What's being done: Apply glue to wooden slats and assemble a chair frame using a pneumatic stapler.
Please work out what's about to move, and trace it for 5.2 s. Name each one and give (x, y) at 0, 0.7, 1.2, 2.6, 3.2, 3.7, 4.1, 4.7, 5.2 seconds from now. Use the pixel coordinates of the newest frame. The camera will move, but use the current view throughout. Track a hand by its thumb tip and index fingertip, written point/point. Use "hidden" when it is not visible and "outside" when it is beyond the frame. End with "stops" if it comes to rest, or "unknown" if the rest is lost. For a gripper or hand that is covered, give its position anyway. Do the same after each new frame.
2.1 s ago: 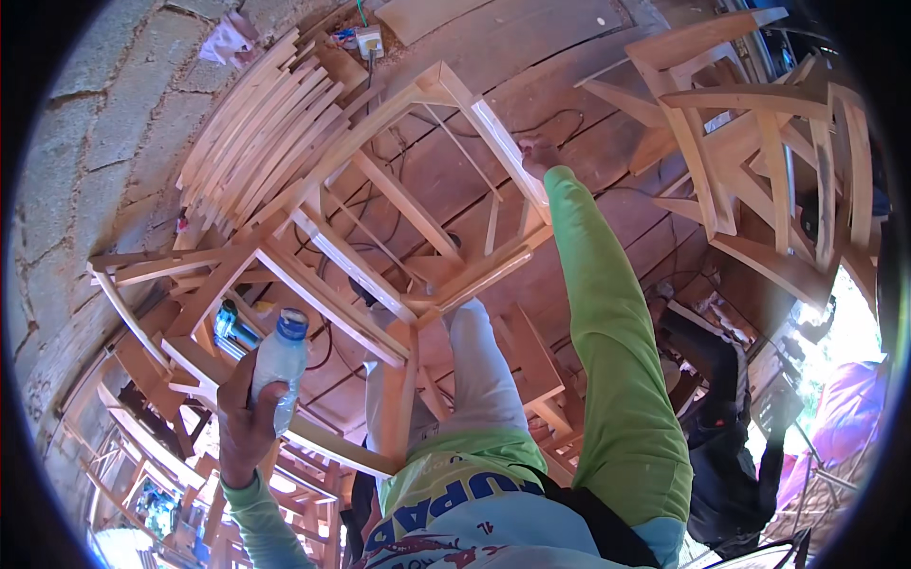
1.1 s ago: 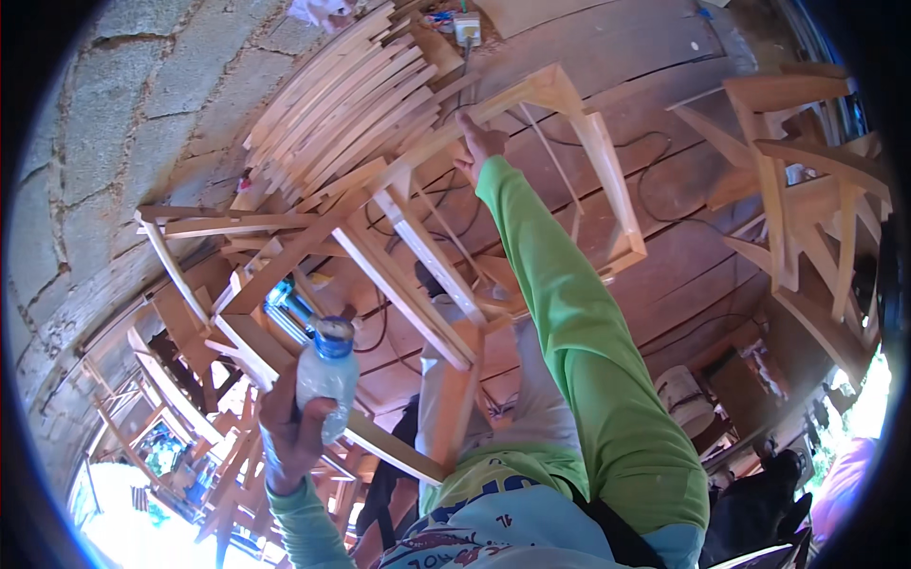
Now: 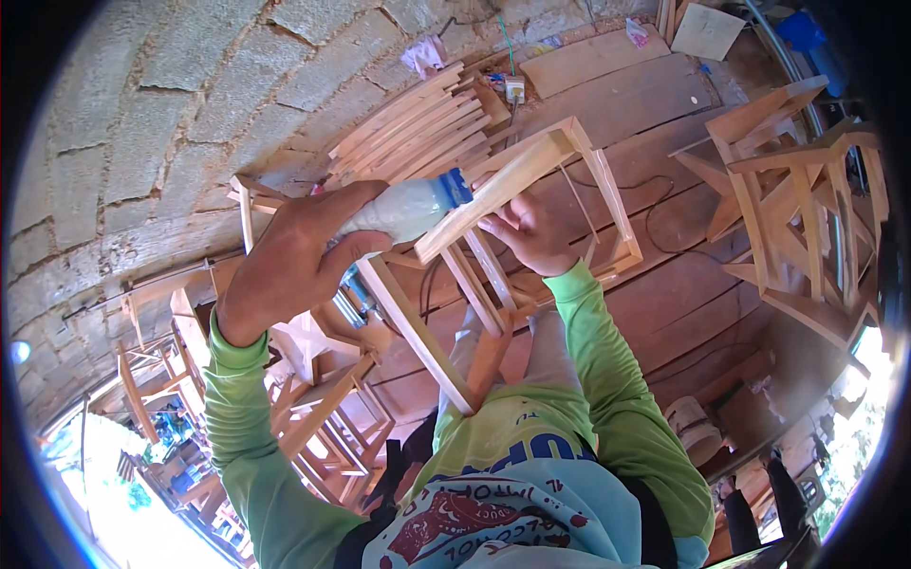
plastic glue bottle with blue cap: (401, 211) (398, 205) (392, 200) (405, 231) (395, 242) (382, 247) (382, 249) (381, 231) (426, 215)
wooden slat: (492, 196) (477, 215) (476, 212) (472, 207) (458, 219) (467, 219) (491, 211) (498, 219) (506, 215)
left hand: (383, 241)/(382, 195) (379, 235)/(377, 192) (374, 228)/(372, 187) (385, 248)/(380, 225) (376, 256)/(371, 239) (371, 265)/(363, 243) (373, 266)/(366, 240) (363, 248)/(358, 208) (397, 243)/(396, 193)
right hand: (484, 221)/(474, 185) (456, 240)/(449, 202) (451, 241)/(445, 207) (471, 230)/(467, 190) (491, 214)/(488, 168) (523, 194)/(526, 146) (542, 187)/(546, 138) (537, 197)/(541, 158) (509, 218)/(504, 193)

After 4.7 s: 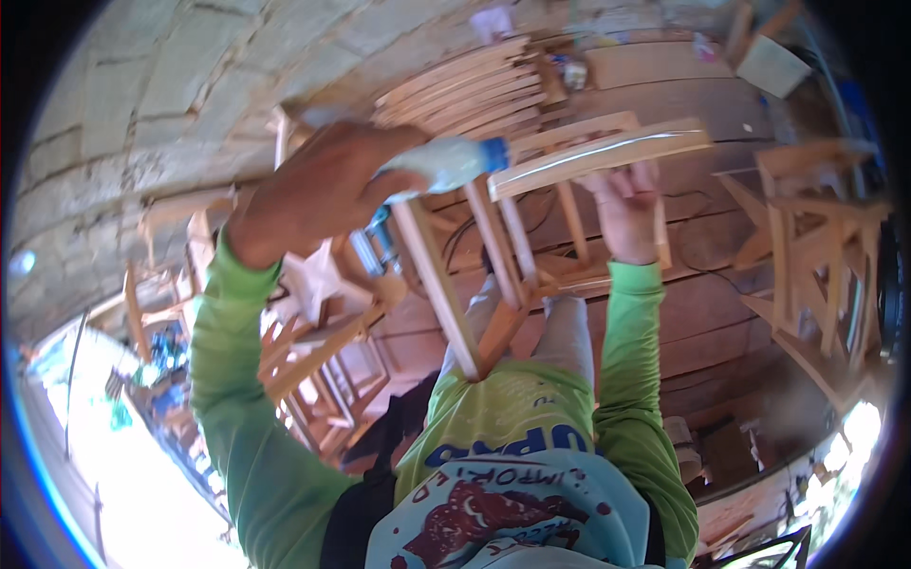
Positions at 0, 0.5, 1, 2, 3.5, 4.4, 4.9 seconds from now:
plastic glue bottle with blue cap: (441, 164) (502, 154) (502, 158) (408, 216) (298, 266) (345, 257) (338, 258)
wooden slat: (598, 155) (556, 163) (574, 168) (567, 145) hidden hidden hidden
left hand: (421, 176)/(421, 137) (462, 175)/(468, 127) (470, 182)/(476, 138) (412, 220)/(403, 205) (293, 269)/(286, 266) (343, 256)/(337, 262) (338, 254)/(342, 257)
right hand: (595, 172)/(604, 136) (560, 188)/(561, 162) (567, 192)/(573, 159) (572, 146)/(572, 142) (626, 233)/(622, 230) (604, 328)/(604, 325) (562, 359)/(559, 358)

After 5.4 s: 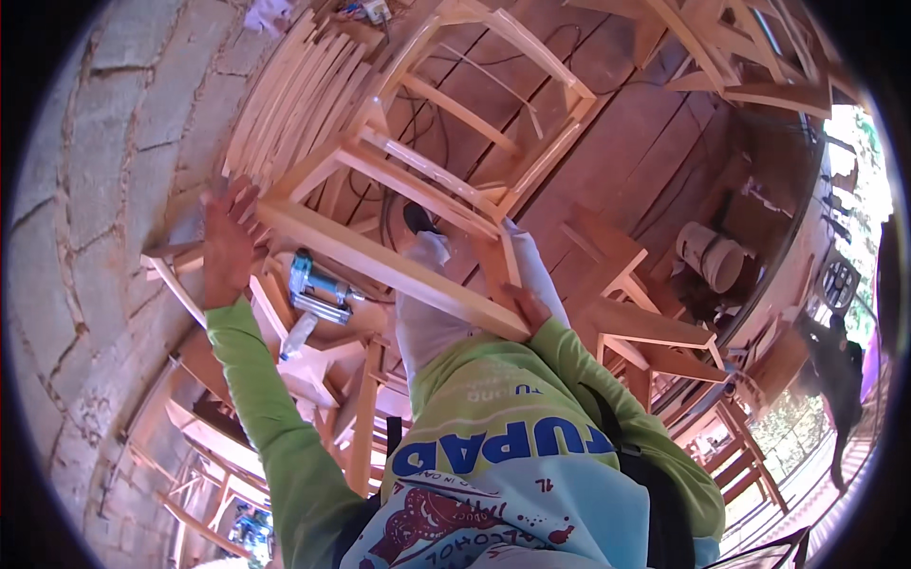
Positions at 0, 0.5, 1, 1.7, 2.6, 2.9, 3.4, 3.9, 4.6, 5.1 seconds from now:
wooden chair frame: (434, 178) (434, 166) (437, 166) (466, 167) (481, 158) (481, 161) (489, 166) (490, 169) (480, 175) (476, 178)
left hand: (213, 195)/(245, 180) (290, 170)/(299, 157) (291, 180)/(303, 167) (332, 197)/(338, 182) (351, 191)/(359, 192) (351, 193)/(358, 192) (364, 218)/(372, 215) (363, 223)/(369, 221) (354, 235)/(362, 224) (352, 247)/(359, 232)
right hand: (506, 282)/(498, 278) (498, 283)/(494, 279) (516, 273)/(516, 269) (568, 257)/(568, 257) (559, 274)/(557, 255) (562, 274)/(559, 255) (578, 274)/(572, 251) (578, 277)/(575, 251) (565, 278)/(565, 258) (567, 284)/(567, 260)

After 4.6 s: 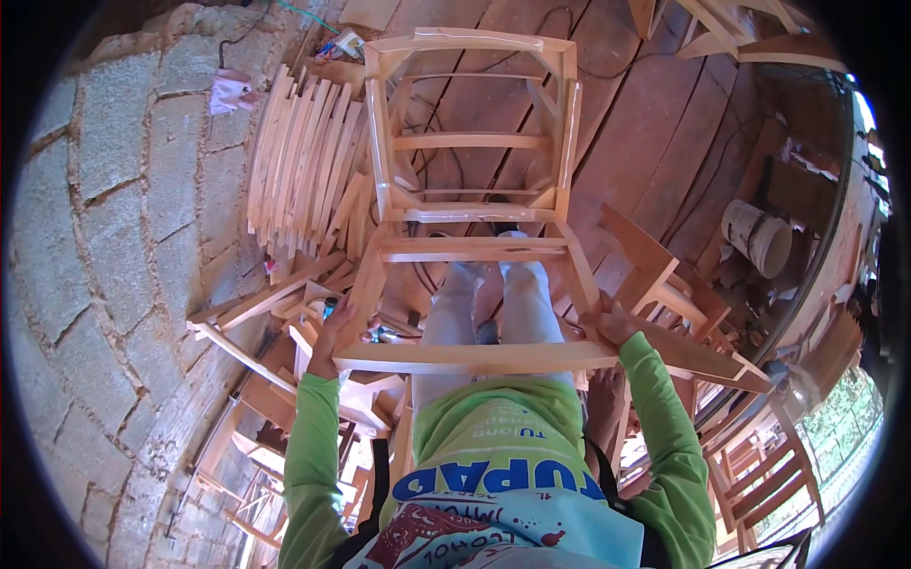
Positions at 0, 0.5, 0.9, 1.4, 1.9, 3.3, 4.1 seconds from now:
wooden chair frame: (473, 220) (469, 225) (466, 212) (474, 193) (463, 196) (470, 189) (452, 181)
left hand: (354, 307)/(365, 289) (354, 318)/(364, 297) (349, 310)/(364, 288) (359, 285)/(375, 270) (376, 296)/(379, 282) (388, 283)/(383, 269) (380, 271)/(378, 260)
right hand: (578, 317)/(582, 290) (583, 321)/(584, 291) (592, 300)/(589, 278) (610, 272)/(604, 254) (632, 275)/(626, 259) (667, 258)/(660, 258) (660, 251)/(661, 256)

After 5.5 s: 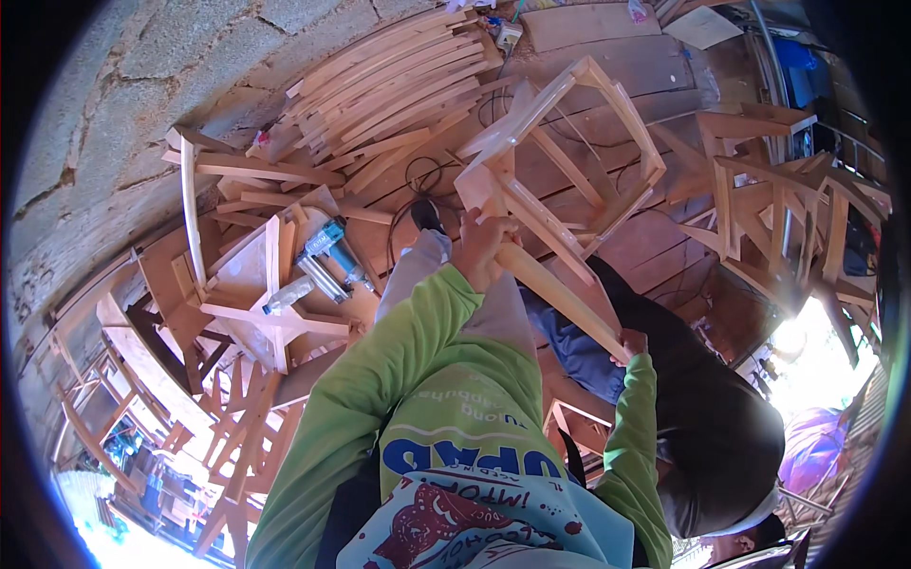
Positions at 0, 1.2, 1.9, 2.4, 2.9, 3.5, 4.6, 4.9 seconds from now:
wooden chair frame: (558, 199) (563, 214) (562, 219) (552, 219) stops
wooden slat: (548, 216) (548, 216) (548, 216) (548, 216) (548, 216) (532, 194) (586, 184) (569, 182)
left hand: (515, 222)/(497, 211) (478, 218)/(477, 213) (481, 216)/(483, 188) (381, 277)/(380, 275) (391, 334)/(390, 329) (583, 65)/(584, 59) (551, 169)/(549, 175) (541, 171)/(542, 174)
right hand: (620, 332)/(616, 338) (597, 324)/(597, 319) (616, 319)/(610, 315) (636, 271)/(646, 261) (604, 222)/(602, 214) (531, 226)/(531, 198) (566, 194)/(569, 175) (555, 190)/(552, 185)

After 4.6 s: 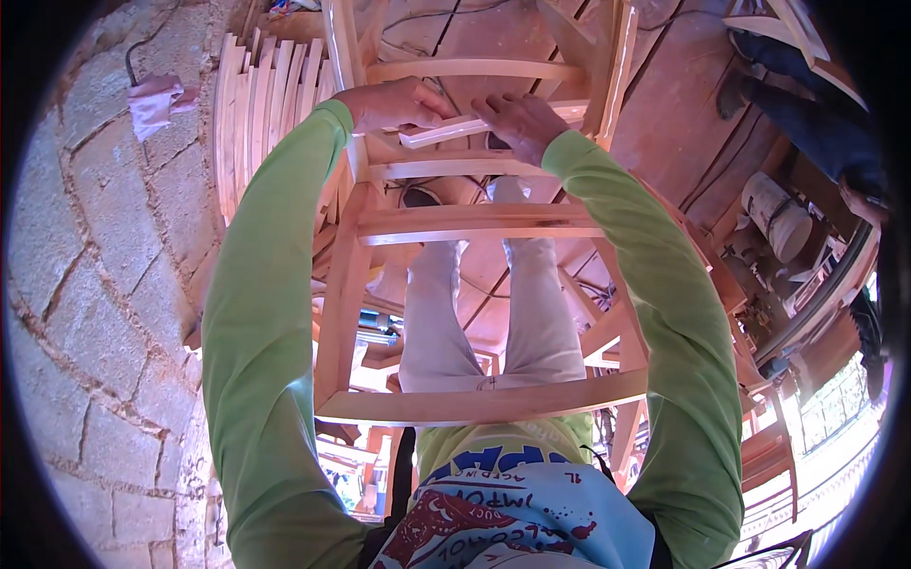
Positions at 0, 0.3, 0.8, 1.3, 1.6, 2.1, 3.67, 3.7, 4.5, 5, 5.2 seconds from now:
wooden slat: (477, 125) (463, 131) (457, 154) (455, 165) stops
left hand: (436, 126)/(450, 126) (435, 130)/(446, 125) (407, 148)/(420, 142) (397, 149)/(411, 144) (406, 149)/(410, 144) (394, 153)/(407, 145) stops
right hand: (496, 127)/(478, 101) (486, 124)/(479, 119) (483, 143)/(475, 141) (477, 146)/(471, 144) (477, 153)/(464, 148) (467, 156)/(460, 147) (472, 163)/(474, 140) stops

